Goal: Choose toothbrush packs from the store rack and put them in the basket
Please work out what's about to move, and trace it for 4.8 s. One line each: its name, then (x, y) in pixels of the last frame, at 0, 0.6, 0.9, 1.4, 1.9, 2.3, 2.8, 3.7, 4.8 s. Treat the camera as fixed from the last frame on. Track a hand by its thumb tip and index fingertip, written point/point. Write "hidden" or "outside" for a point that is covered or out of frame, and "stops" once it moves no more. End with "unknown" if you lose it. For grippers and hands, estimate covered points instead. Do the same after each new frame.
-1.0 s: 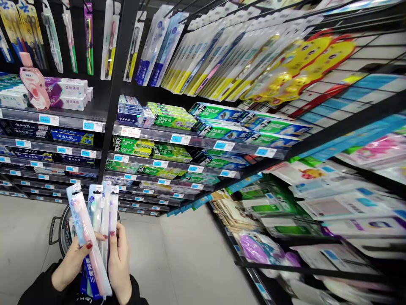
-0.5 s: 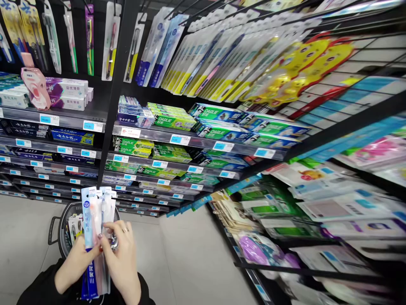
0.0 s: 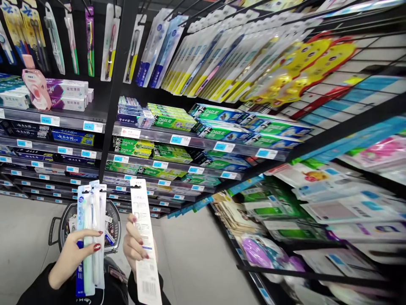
bunch of toothbrush packs: (90, 239) (99, 237) (100, 234) (98, 238) (95, 242) (95, 241) (90, 236) (103, 234) (106, 231)
pink toothbrush pack: (145, 241) (116, 236) (115, 225) hidden hidden hidden hidden hidden hidden
mint green toothbrush pack: (88, 237) (91, 237) (95, 235) (96, 239) (98, 243) (102, 243) (127, 239) (113, 232) (114, 224)
left hand: (99, 242)/(101, 235) (101, 238)/(84, 206) (103, 235)/(91, 211) (103, 239)/(102, 216) (108, 249)/(103, 223) (110, 258)/(103, 221) (100, 243)/(98, 223) (107, 244)/(101, 215) (96, 227)/(95, 209)
right hand: (137, 220)/(131, 224) (116, 224)/(112, 222) (106, 230)/(109, 216) (104, 227)/(103, 217) (99, 238)/(103, 236) (100, 238)/(104, 236) (131, 215)/(115, 217) (106, 223)/(107, 213) (100, 225)/(105, 210)

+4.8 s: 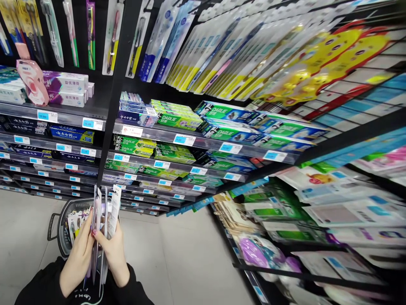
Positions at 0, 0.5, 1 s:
bunch of toothbrush packs: (103, 233) (85, 231) (106, 240)
mint green toothbrush pack: (112, 227) (122, 243) hidden
left hand: (93, 229)/(92, 210) (86, 220)/(94, 215) (109, 232)/(106, 221)
right hand: (97, 228)/(103, 212) (121, 220)/(115, 218) (111, 223)/(112, 212)

